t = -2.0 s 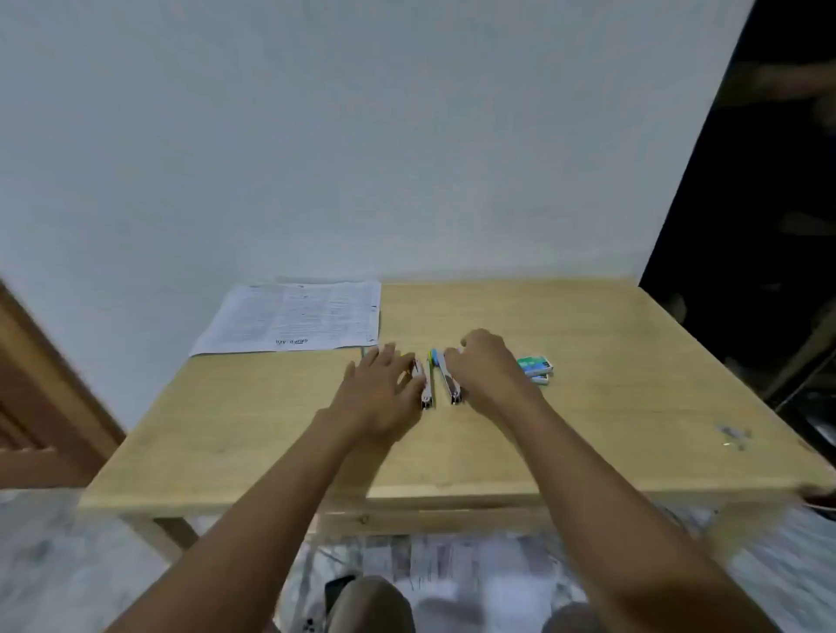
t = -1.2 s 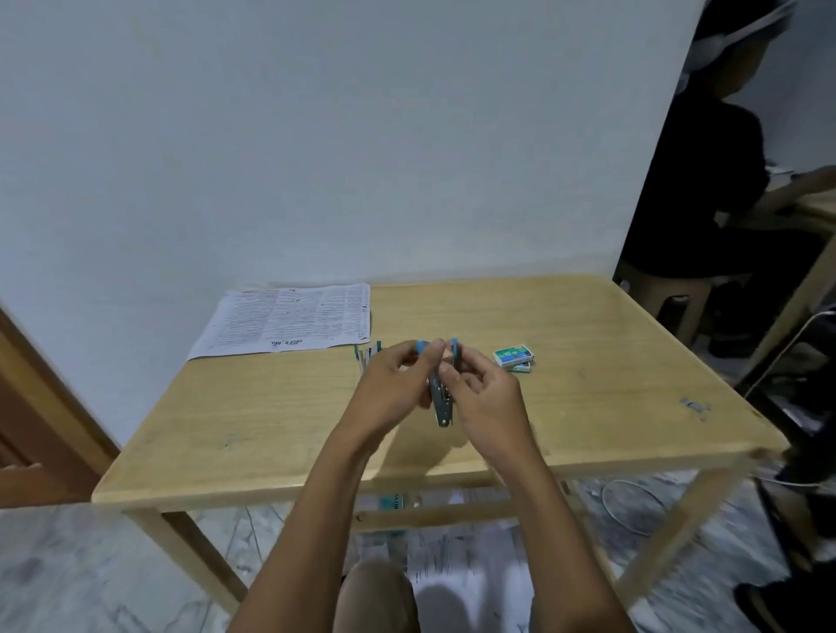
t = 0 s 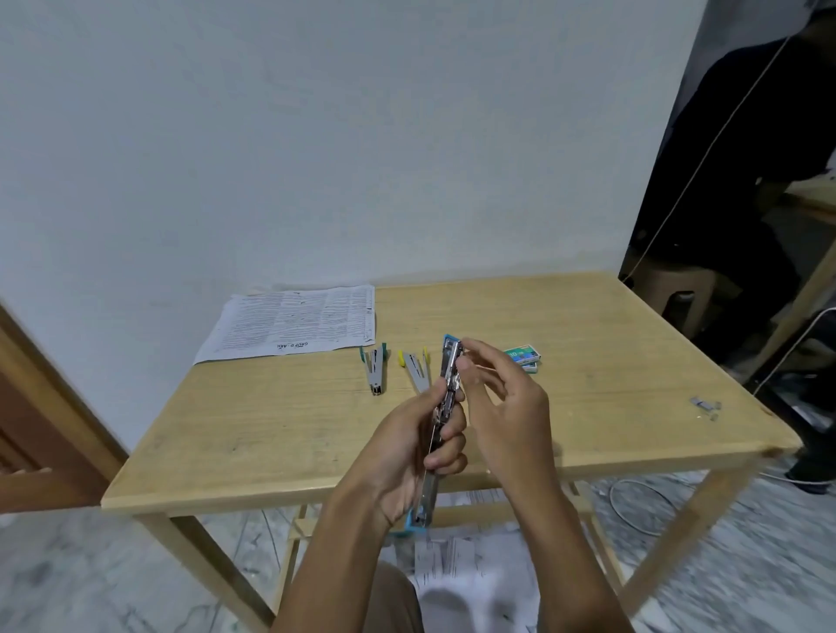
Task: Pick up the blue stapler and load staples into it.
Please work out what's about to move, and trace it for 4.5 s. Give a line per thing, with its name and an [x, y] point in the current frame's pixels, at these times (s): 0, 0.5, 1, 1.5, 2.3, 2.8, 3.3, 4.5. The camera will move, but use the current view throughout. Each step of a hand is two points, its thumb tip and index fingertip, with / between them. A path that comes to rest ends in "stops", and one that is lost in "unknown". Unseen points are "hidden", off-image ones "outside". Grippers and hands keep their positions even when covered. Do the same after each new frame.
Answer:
blue stapler: [438, 428] [432, 430] [432, 420] [446, 386] [431, 395] [393, 411] [427, 399] [389, 410]
green and blue staple box: [522, 355] [522, 355] [522, 355] [522, 355] [522, 355] [517, 358] [520, 349] [507, 408]
left hand: [447, 378]/[462, 404] [443, 380]/[458, 418] [431, 369]/[448, 390] [439, 381]/[441, 382] [417, 394]/[407, 426] [425, 393]/[421, 409] [421, 388]/[415, 403] [498, 412]/[483, 394]
right hand: [463, 360]/[461, 339] [454, 380]/[453, 377] [470, 384]/[458, 388] [436, 385]/[423, 369] [450, 383]/[447, 376] [510, 357]/[509, 340] [507, 352]/[508, 336] [520, 412]/[523, 403]

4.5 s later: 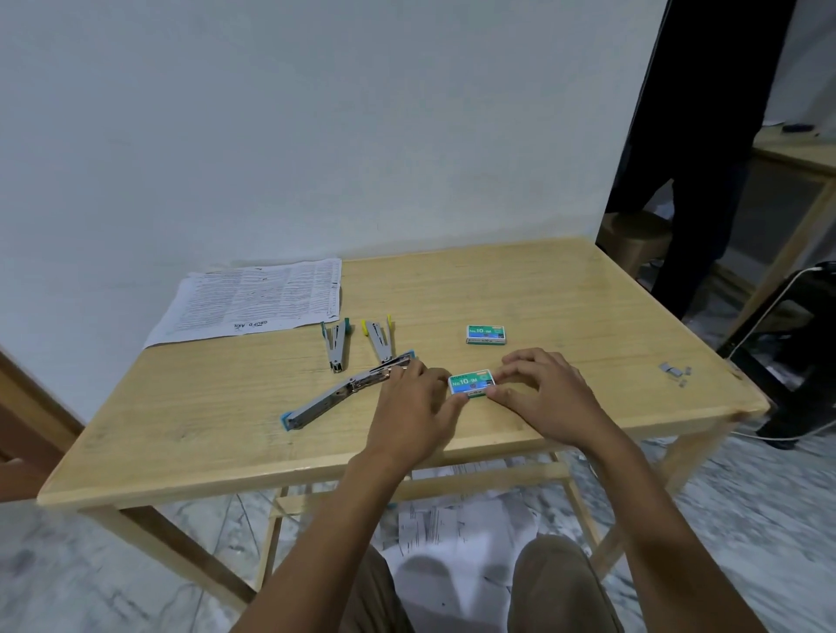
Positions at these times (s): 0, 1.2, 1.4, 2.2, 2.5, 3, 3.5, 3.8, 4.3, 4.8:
blue stapler: [349, 388] [349, 388] [349, 388] [349, 388] [349, 388] [349, 388] [349, 388] [349, 388] [372, 340] [316, 370]
green and blue staple box: [472, 382] [470, 389] [467, 387] [443, 395] [446, 393] [450, 393] [457, 405] [435, 415] stops
strip of staples: hidden hidden hidden hidden [458, 376] [464, 356] hidden hidden hidden hidden
left hand: [463, 386]/[449, 368] [458, 396]/[452, 376] [459, 398]/[453, 380] [459, 396]/[451, 379] [458, 396]/[451, 380] [457, 395]/[451, 374] [462, 399]/[452, 370] [397, 349]/[376, 335] [373, 347]/[362, 354] [303, 288]/[325, 348]
right hand: [486, 385]/[489, 376] [484, 380]/[477, 360] [455, 384]/[448, 382] [446, 375]/[448, 380] [452, 363]/[449, 370] [470, 346]/[463, 351] [470, 358]/[474, 352] [473, 345]/[481, 345] [465, 322]/[453, 319] [421, 322]/[405, 323]

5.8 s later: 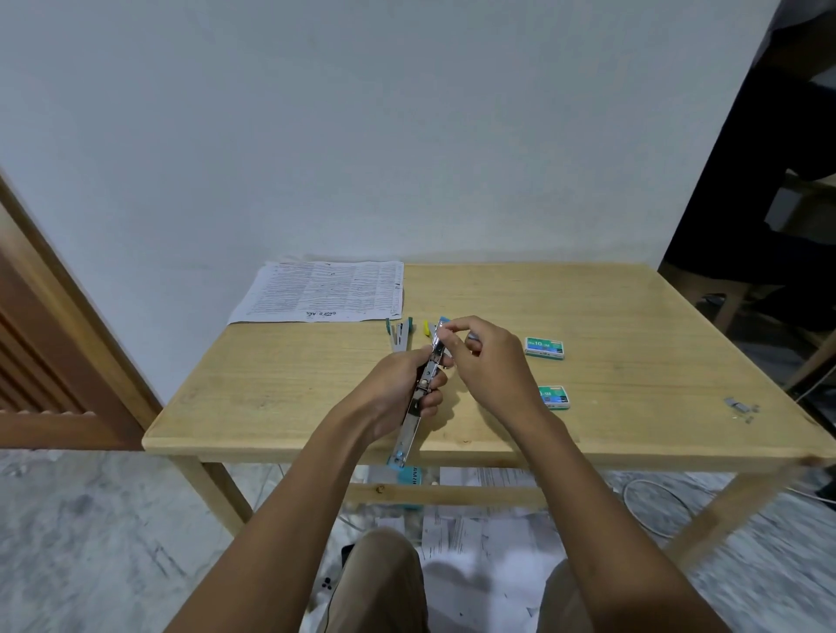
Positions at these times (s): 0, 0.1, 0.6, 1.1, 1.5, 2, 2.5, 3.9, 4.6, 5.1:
blue stapler: [419, 390] [419, 391] [419, 398] [419, 402] [419, 401] [421, 401] [420, 399] [418, 399] [418, 407] [418, 407]
strip of staples: [439, 334] [437, 340] [436, 348] [441, 350] [441, 348] hidden hidden hidden [428, 350] [426, 350]
left hand: [431, 346]/[449, 367] [430, 347]/[449, 367] [429, 355]/[452, 363] [432, 355]/[449, 371] [430, 354]/[446, 372] [427, 356]/[440, 385] [423, 353]/[440, 374] [424, 356]/[442, 365] stops
right hand: [443, 330]/[441, 334] [439, 335]/[435, 338] [432, 350]/[434, 350] [444, 355]/[449, 350] [442, 347]/[443, 350] [429, 369]/[439, 379] [422, 380]/[429, 387] [440, 348]/[436, 329] [431, 344]/[418, 346] [429, 345]/[417, 348]

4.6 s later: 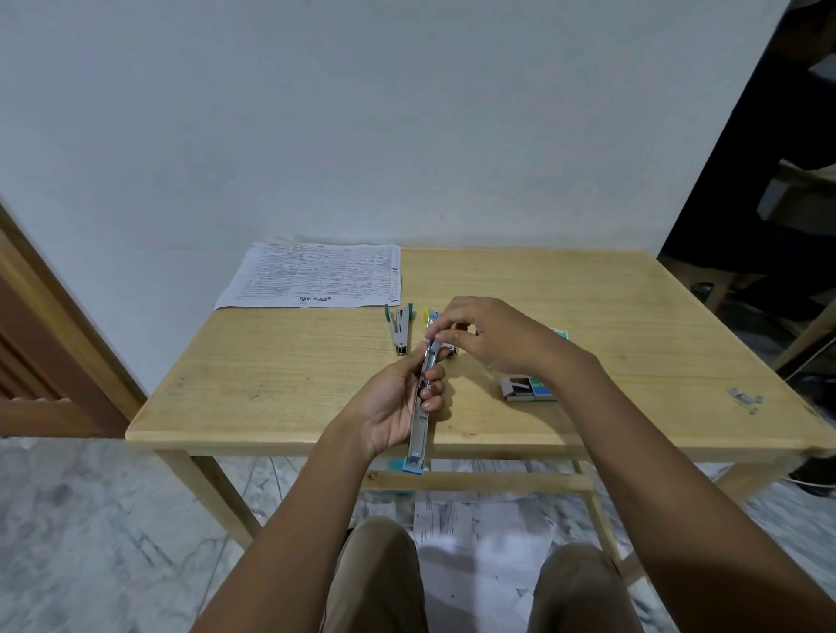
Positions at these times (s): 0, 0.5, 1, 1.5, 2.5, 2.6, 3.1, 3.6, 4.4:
right hand: [436, 333]/[423, 334] [434, 334]/[421, 336] [431, 337]/[418, 342] [429, 341]/[427, 342] [442, 353]/[430, 346] [441, 348]/[430, 340] [434, 361]/[433, 360] [431, 349]/[436, 353] [437, 380]/[436, 370]

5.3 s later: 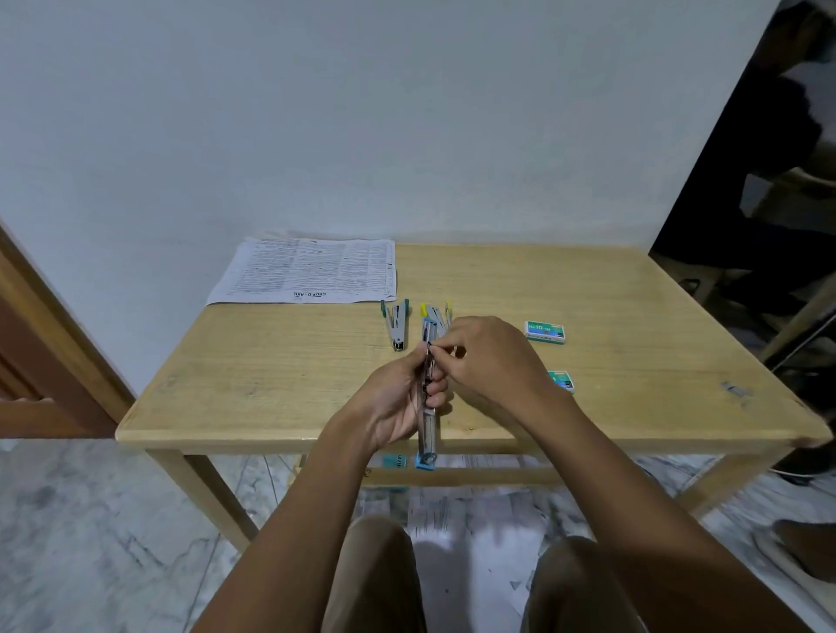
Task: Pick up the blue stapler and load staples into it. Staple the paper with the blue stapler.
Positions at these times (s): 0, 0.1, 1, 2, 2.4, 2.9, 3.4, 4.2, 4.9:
blue stapler: [427, 392] [428, 392] [418, 374] [437, 350] [465, 324] [421, 283] [414, 286] [461, 289] [461, 279]
printed sheet of paper: [310, 270] [310, 270] [310, 270] [310, 270] [310, 270] [315, 272] [310, 267] [346, 239] [286, 220]
left hand: [427, 345]/[443, 362] [427, 346]/[444, 361] [397, 338]/[418, 345] [431, 339]/[468, 349] [386, 314]/[408, 328] [258, 281]/[212, 309] [232, 262]/[233, 266] [319, 238]/[296, 238] [252, 214]/[237, 209]
right hand: [432, 343]/[430, 354] [433, 343]/[433, 356] [427, 443]/[432, 406] [445, 296]/[436, 332] [458, 264]/[448, 309] [403, 228]/[405, 283] [397, 239]/[396, 284] [454, 235]/[441, 281] [457, 228]/[442, 273]

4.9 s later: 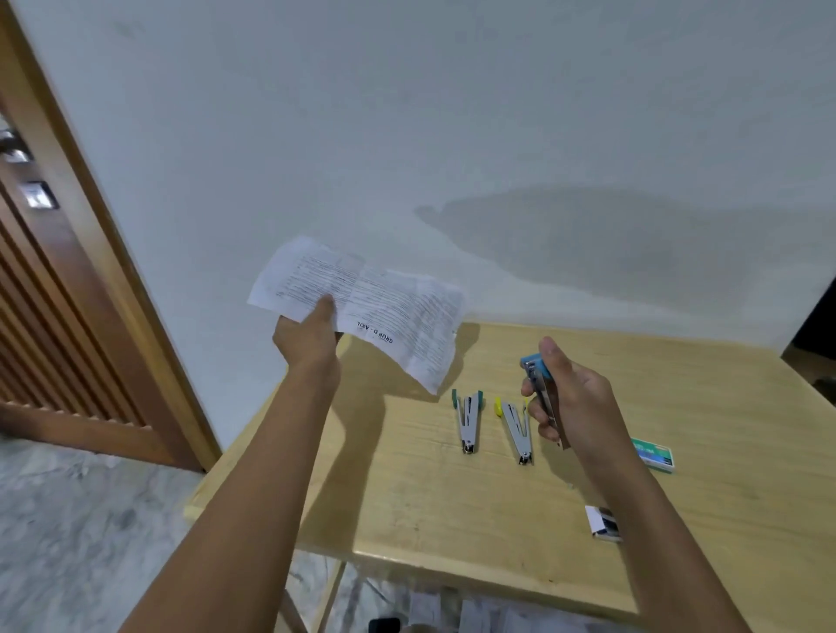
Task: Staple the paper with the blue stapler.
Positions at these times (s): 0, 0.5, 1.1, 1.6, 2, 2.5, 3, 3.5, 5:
blue stapler: [546, 395] [403, 459] [380, 467] [497, 457] [457, 480] [489, 474] [522, 468] [501, 539] [483, 533]
printed sheet of paper: [366, 307] [331, 442] [332, 455] [389, 463] [391, 462] [391, 440] [417, 457] [405, 453] [417, 452]
left hand: [335, 299]/[323, 294] [274, 425]/[266, 426] [286, 426]/[295, 432] [406, 531]/[384, 461] [400, 472]/[364, 421] [356, 442]/[357, 430] [409, 459]/[427, 450] [426, 467]/[419, 438] [420, 460]/[424, 443]
right hand: [544, 339]/[523, 382] [391, 468]/[380, 441] [377, 478]/[372, 484] [459, 440]/[472, 476] [434, 484]/[463, 460] [447, 474]/[465, 478] [471, 447]/[484, 446] [481, 472]/[471, 504] [457, 462]/[450, 482]

